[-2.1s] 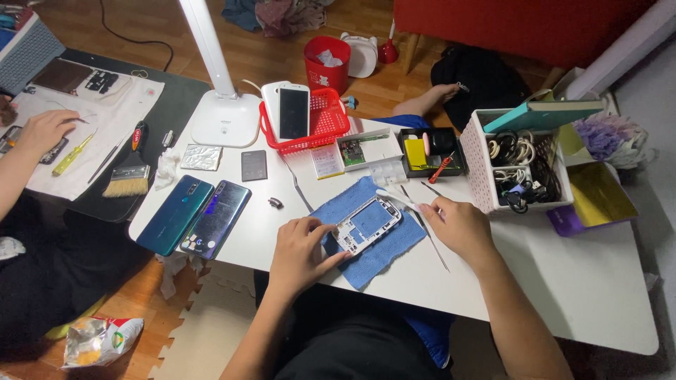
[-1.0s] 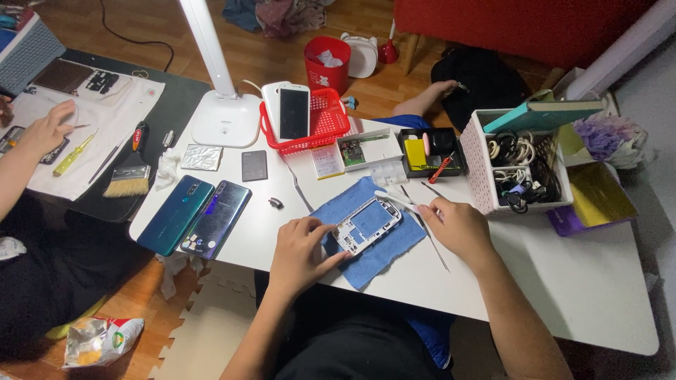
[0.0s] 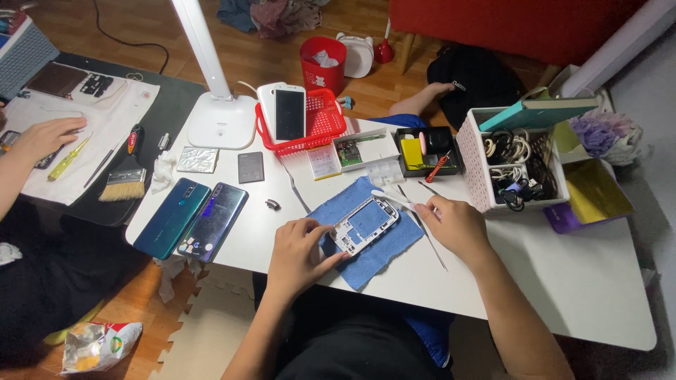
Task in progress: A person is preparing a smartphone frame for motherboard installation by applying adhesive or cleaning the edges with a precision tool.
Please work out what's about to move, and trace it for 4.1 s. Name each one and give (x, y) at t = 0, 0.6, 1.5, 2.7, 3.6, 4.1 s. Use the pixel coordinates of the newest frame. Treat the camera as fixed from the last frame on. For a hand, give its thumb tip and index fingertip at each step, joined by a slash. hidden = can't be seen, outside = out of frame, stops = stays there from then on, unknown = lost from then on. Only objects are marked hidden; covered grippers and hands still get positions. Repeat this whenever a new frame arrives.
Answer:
pink and white toothbrush: (408, 207) (408, 208) (402, 207) (438, 220) (439, 222) (443, 217)
right hand: (418, 205)/(429, 217) (419, 206)/(427, 218) (415, 207)/(418, 219) (449, 244)/(447, 236) (449, 243)/(447, 233) (452, 234)/(450, 232)

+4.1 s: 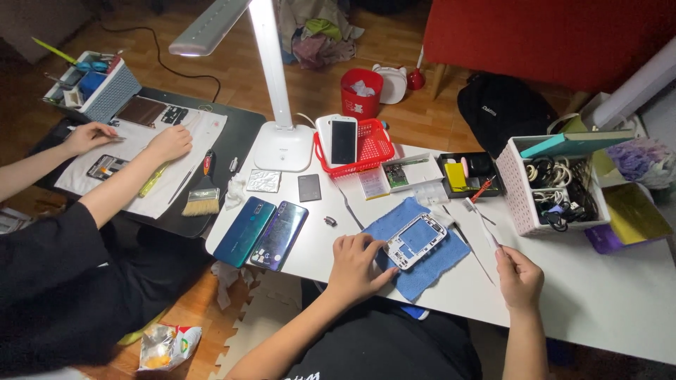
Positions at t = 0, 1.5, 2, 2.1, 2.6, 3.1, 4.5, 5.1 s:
pink and white toothbrush: (490, 234) (460, 245) (463, 250) (464, 248) (454, 243) (455, 243) (460, 248) (462, 246)
left hand: (394, 270)/(383, 245) (396, 259)/(381, 230) (398, 260)/(383, 231) (399, 259)/(382, 231) (398, 259)/(382, 230) (400, 261)/(406, 236) (396, 259)/(408, 248) (406, 272)/(416, 252)
right hand: (500, 250)/(498, 249) (466, 260)/(467, 247) (471, 261)/(471, 250) (471, 260)/(472, 248) (464, 260)/(465, 245) (465, 260)/(464, 245) (476, 263)/(469, 253) (480, 263)/(472, 252)

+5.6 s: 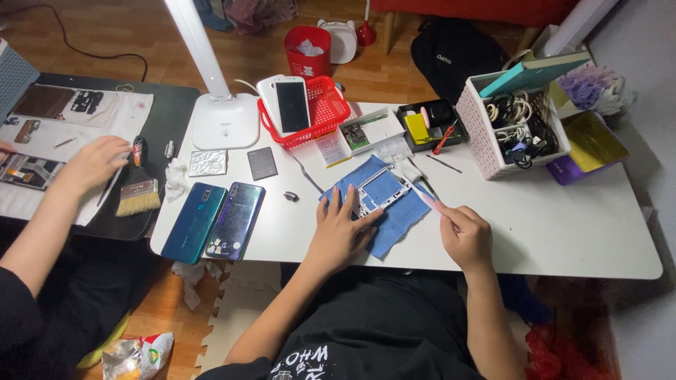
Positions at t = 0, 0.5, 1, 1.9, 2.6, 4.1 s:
right hand: (448, 214)/(438, 207) (454, 214)/(443, 208) (464, 214)/(450, 213) (469, 215)/(459, 211) (471, 216)/(461, 211) (472, 221)/(458, 219)

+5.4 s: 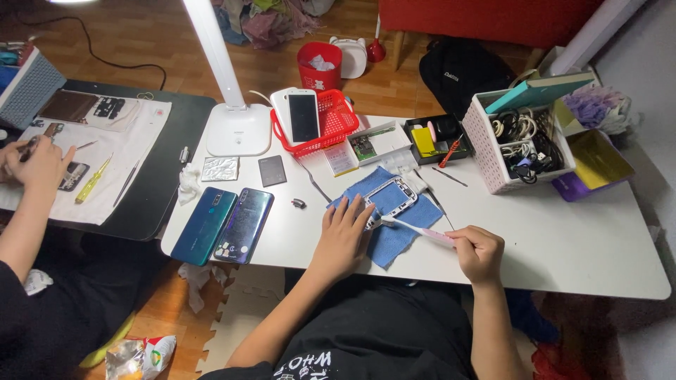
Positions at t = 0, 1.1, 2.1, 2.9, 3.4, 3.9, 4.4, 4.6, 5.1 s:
pink and white toothbrush: (423, 231) (407, 236) (402, 217) (413, 210) (420, 206) (416, 208) (414, 209) stops
right hand: (462, 236)/(446, 237) (434, 240)/(424, 239) (430, 228)/(422, 221) (443, 222)/(434, 216) (450, 221)/(441, 215) (449, 220)/(441, 215) (444, 221)/(436, 217) (440, 221)/(431, 217) (438, 221)/(430, 217)

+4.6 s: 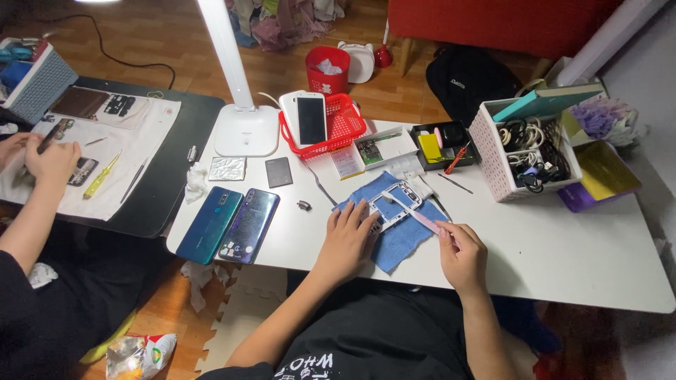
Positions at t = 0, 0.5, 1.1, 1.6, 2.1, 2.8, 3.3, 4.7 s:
right hand: (444, 228)/(436, 223) (442, 227)/(434, 223) (453, 226)/(446, 221) (452, 226)/(444, 221) (454, 226)/(449, 222) stops

